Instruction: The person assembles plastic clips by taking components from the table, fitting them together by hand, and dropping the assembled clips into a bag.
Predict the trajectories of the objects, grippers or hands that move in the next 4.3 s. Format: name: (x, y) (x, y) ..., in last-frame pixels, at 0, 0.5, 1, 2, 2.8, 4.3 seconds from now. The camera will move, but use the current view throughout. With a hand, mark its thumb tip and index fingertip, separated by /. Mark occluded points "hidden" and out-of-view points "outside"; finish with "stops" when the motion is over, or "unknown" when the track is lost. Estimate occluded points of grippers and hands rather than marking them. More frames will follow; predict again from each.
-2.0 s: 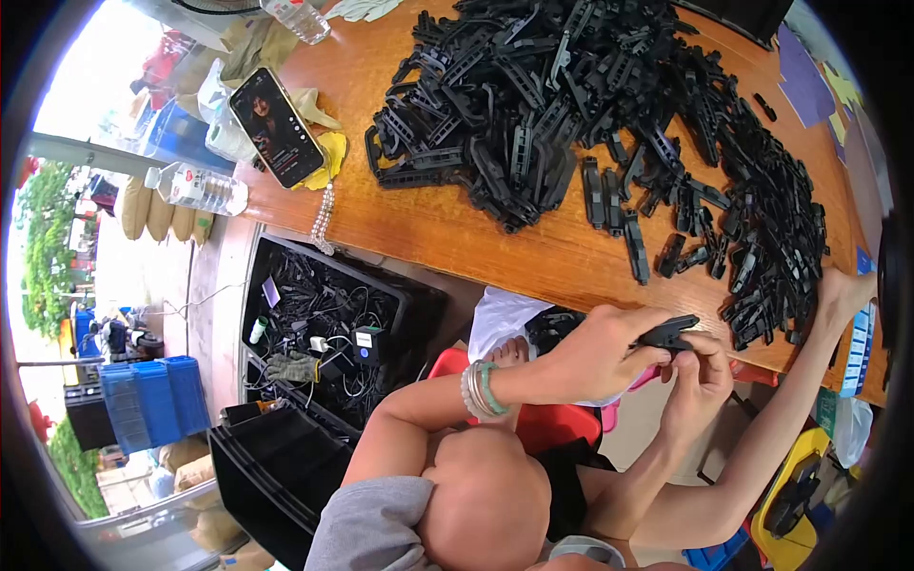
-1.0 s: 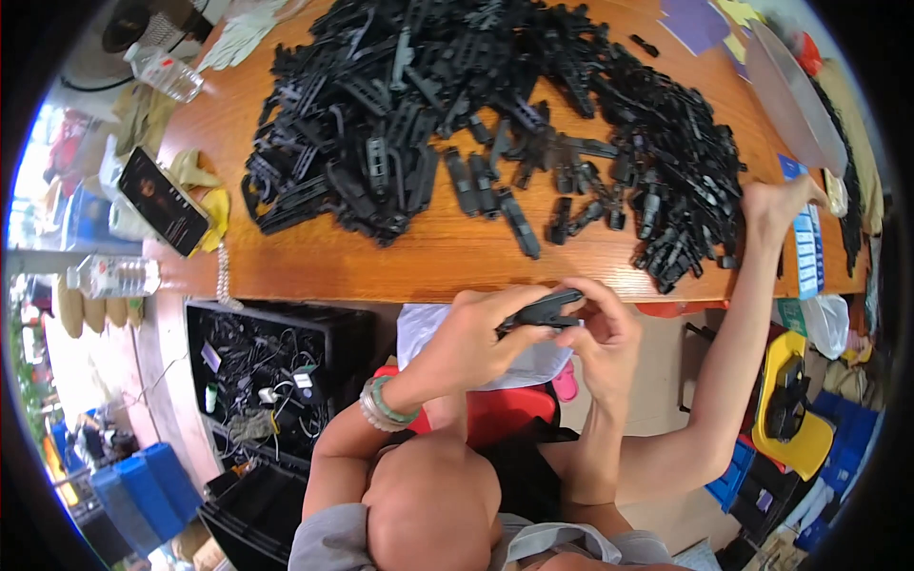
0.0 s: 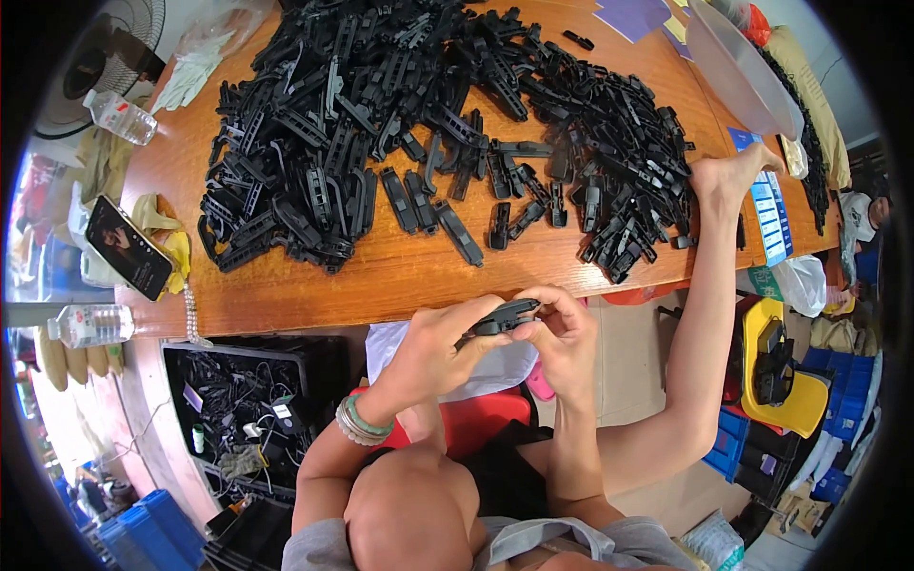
long black clip body: (458, 234) (458, 234) (477, 245) (492, 311) (508, 306) hidden
short black clip lever: (498, 226) (498, 226) (498, 226) (519, 331) (513, 325) hidden
short black clip lever: (526, 218) (526, 218) (526, 218) (526, 218) (526, 218) (502, 216)
left hand: (501, 338)/(503, 305) (505, 342)/(506, 307) (468, 246)/(481, 229) (492, 286)/(505, 284) (500, 344)/(502, 299) (427, 202)/(410, 193)
right hand: (506, 325)/(516, 296) (510, 326)/(520, 298) (536, 236)/(532, 211) (540, 329)/(538, 311) (508, 326)/(530, 281) (500, 224)/(503, 205)

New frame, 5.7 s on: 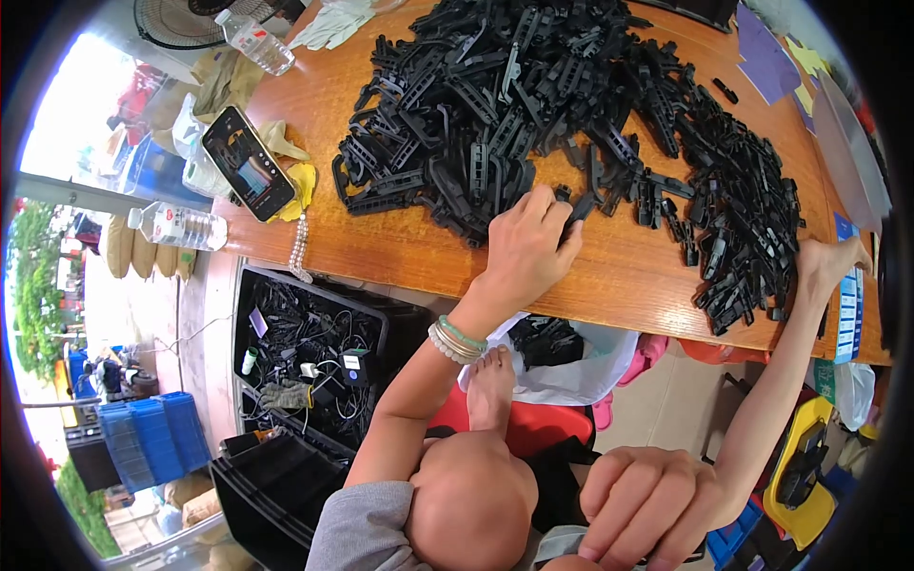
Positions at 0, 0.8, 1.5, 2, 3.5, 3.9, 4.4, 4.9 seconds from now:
long black clip body: (576, 217) (572, 218) (624, 301) (626, 318) (636, 339) hidden hidden hidden
short black clip lever: hidden hidden (643, 336) (629, 338) (623, 353) hidden hidden hidden
long black clip body: (548, 208) (548, 208) (548, 208) (548, 208) (548, 208) (548, 208) (553, 214) (617, 302)
short black clip lever: (669, 218) (669, 218) (669, 218) (669, 218) (669, 218) (669, 218) (701, 253) (621, 323)
left hand: (576, 222)/(565, 212) (573, 222)/(563, 212) (617, 302)/(622, 292) (617, 326)/(619, 313) (611, 366)/(620, 328) (560, 246)/(563, 237) (553, 222)/(541, 213) (603, 299)/(611, 287)
right hand: outside/(654, 570) outside (642, 346)/(640, 321) (628, 346)/(637, 327) (622, 346)/(632, 325) (618, 306)/(625, 291) (685, 242)/(695, 230) (623, 334)/(631, 318)

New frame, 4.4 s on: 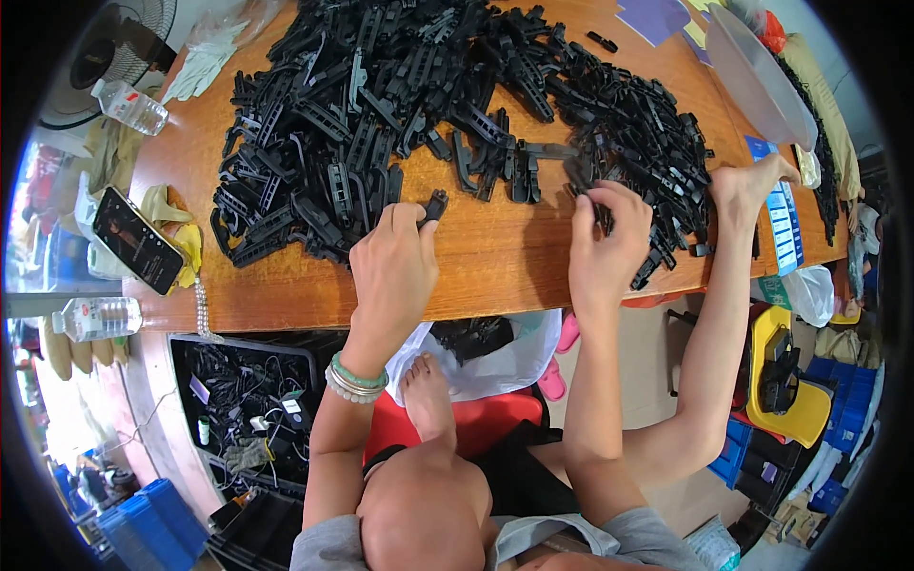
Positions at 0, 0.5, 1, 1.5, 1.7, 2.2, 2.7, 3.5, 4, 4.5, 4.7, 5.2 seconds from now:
long black clip body: (430, 216) (516, 289) (524, 294) (532, 311) (536, 312) (555, 314) (555, 316) (544, 309) (531, 310) hidden hidden hidden
short black clip lever: (601, 214) (526, 310) (537, 308) (542, 323) (545, 325) (562, 324) (566, 326) (557, 316) (539, 320) hidden hidden hidden
left hand: (434, 223)/(418, 217) (502, 290)/(509, 274) (526, 322)/(524, 283) (530, 332)/(531, 303) (531, 335)/(535, 304) (555, 340)/(553, 302) (564, 344)/(552, 308) (549, 339)/(545, 305) (530, 336)/(528, 299) (494, 149)/(505, 125) (541, 157)/(537, 120) (531, 228)/(536, 177)
right hand: (582, 206)/(590, 191) (534, 318)/(538, 300) (546, 313)/(549, 296) (539, 324)/(555, 274) (539, 325)/(556, 282) (577, 326)/(574, 286) (580, 326)/(564, 291) (575, 303)/(565, 290) (549, 305)/(545, 289) (593, 153)/(591, 146) (609, 69)/(608, 60) (515, 65)/(522, 47)

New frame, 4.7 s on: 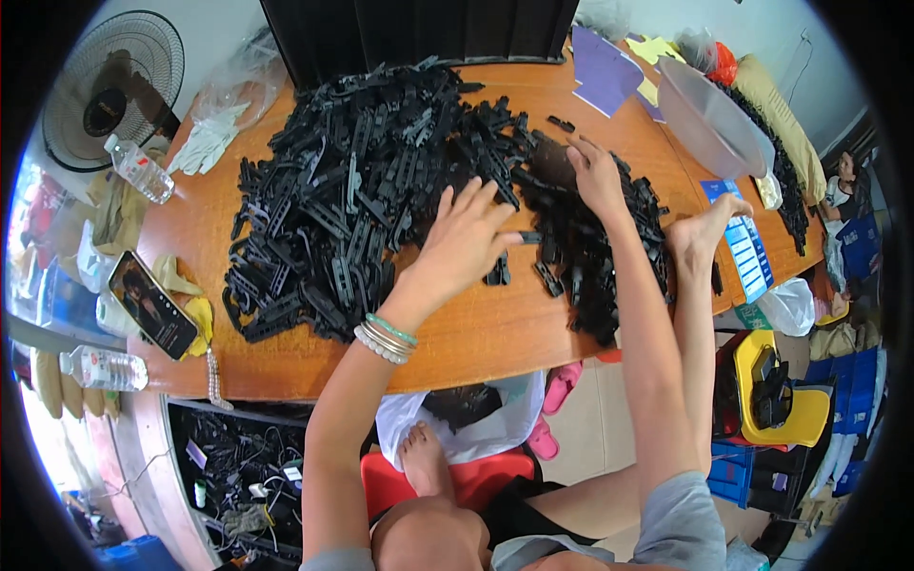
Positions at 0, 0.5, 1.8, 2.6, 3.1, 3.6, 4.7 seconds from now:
long black clip body: hidden hidden (424, 328) (518, 370) (526, 374) (530, 379) (536, 396)
short black clip lever: hidden hidden (557, 304) (547, 397) (537, 386) (536, 391) (540, 405)
left hand: (514, 241)/(508, 208) (510, 303)/(511, 258) (430, 312)/(424, 312) (510, 376)/(517, 373) (519, 397)/(522, 372) (524, 404)/(523, 370) (526, 418)/(530, 388)
right hand: (571, 148)/(570, 139) (489, 155)/(495, 135) (544, 309)/(548, 296) (553, 400)/(550, 386) (540, 390)/(544, 376) (542, 391)/(546, 378) (540, 410)/(554, 376)

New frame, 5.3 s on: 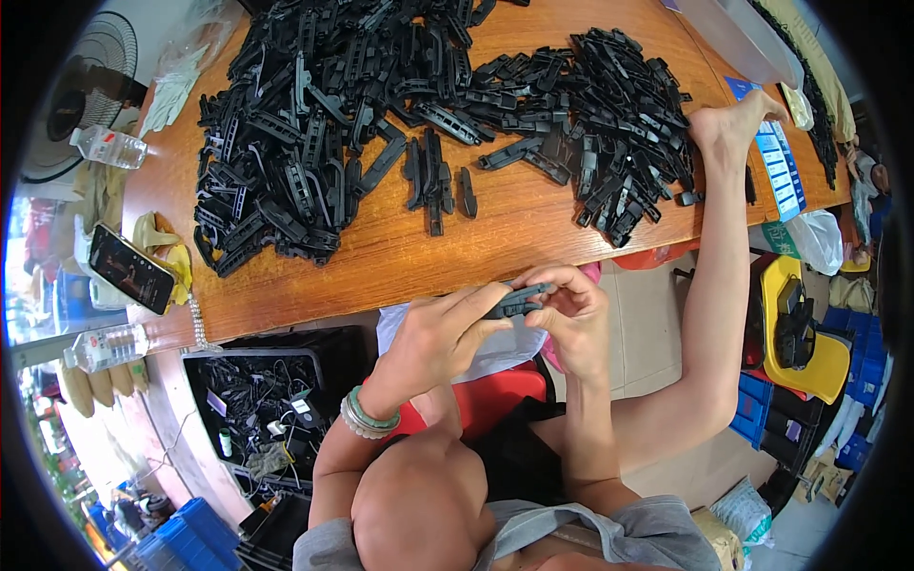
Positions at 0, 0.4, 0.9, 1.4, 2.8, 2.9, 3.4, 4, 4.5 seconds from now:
long black clip body: (414, 173) (414, 173) (427, 187) (440, 202) (484, 273) (487, 275) (497, 293) (499, 296) hidden
short black clip lever: hidden hidden (495, 189) (502, 243) (493, 290) (496, 292) (509, 306) (504, 307) hidden
left hand: (501, 326)/(504, 290) (451, 219)/(450, 200) (411, 177)/(410, 171) (424, 222)/(423, 210) (482, 303)/(483, 266) (488, 303)/(484, 267) (494, 327)/(484, 283) (491, 324)/(487, 288) (416, 178)/(428, 165)
right hand: (518, 317)/(530, 283) (520, 234)/(516, 230) (492, 193)/(497, 170) (510, 255)/(500, 229) (504, 295)/(504, 272) (507, 296)/(507, 274) (500, 313)/(505, 267) (502, 312)/(509, 281) (441, 240)/(442, 226)

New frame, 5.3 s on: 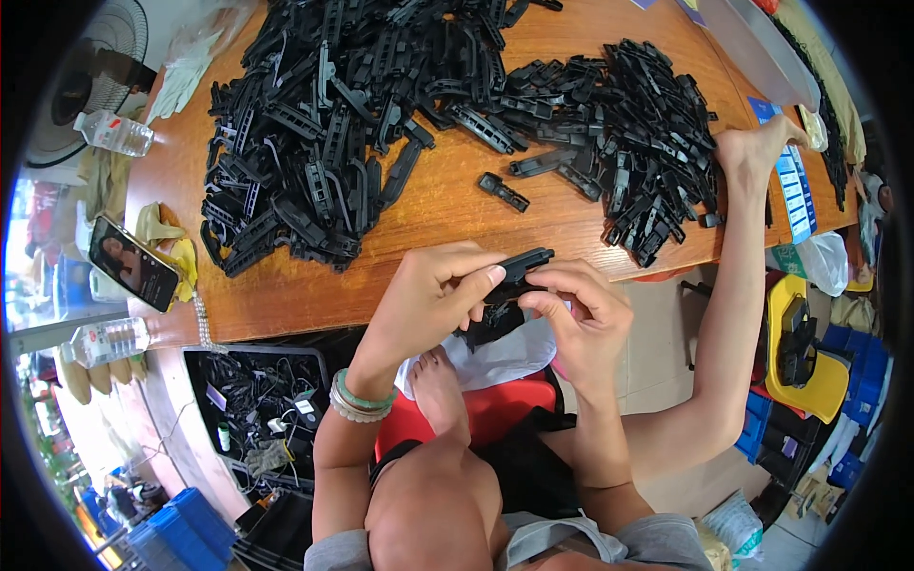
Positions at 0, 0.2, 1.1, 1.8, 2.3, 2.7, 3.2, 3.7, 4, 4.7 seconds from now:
long black clip body: (517, 267) (523, 277) (538, 305) (530, 303) hidden hidden hidden hidden hidden hidden
short black clip lever: (520, 291) (533, 293) (542, 316) (532, 314) hidden hidden hidden hidden hidden hidden
long black clip body: (541, 163) (541, 163) (541, 163) (541, 163) (541, 163) (514, 163) (536, 273) (516, 287) (523, 289) (524, 277)
short black clip lever: (503, 191) (503, 191) (503, 191) (503, 191) (528, 204) (550, 246) (531, 307) (513, 317) (521, 313) (528, 304)
left hand: (496, 275)/(509, 263) (525, 298)/(525, 267) (528, 333)/(522, 291) (523, 326)/(522, 289) (533, 181)/(529, 160) (501, 177)/(494, 162) (512, 256)/(525, 257) (512, 268)/(519, 265) (517, 288)/(520, 278) (531, 296)/(532, 267)
right hand: (528, 290)/(534, 275) (539, 291)/(547, 277) (537, 313)/(550, 273) (531, 306)/(542, 277) (525, 215)/(530, 200) (548, 265)/(558, 249) (538, 301)/(540, 288) (542, 304)/(553, 291) (547, 299)/(555, 286) (548, 289)/(556, 282)

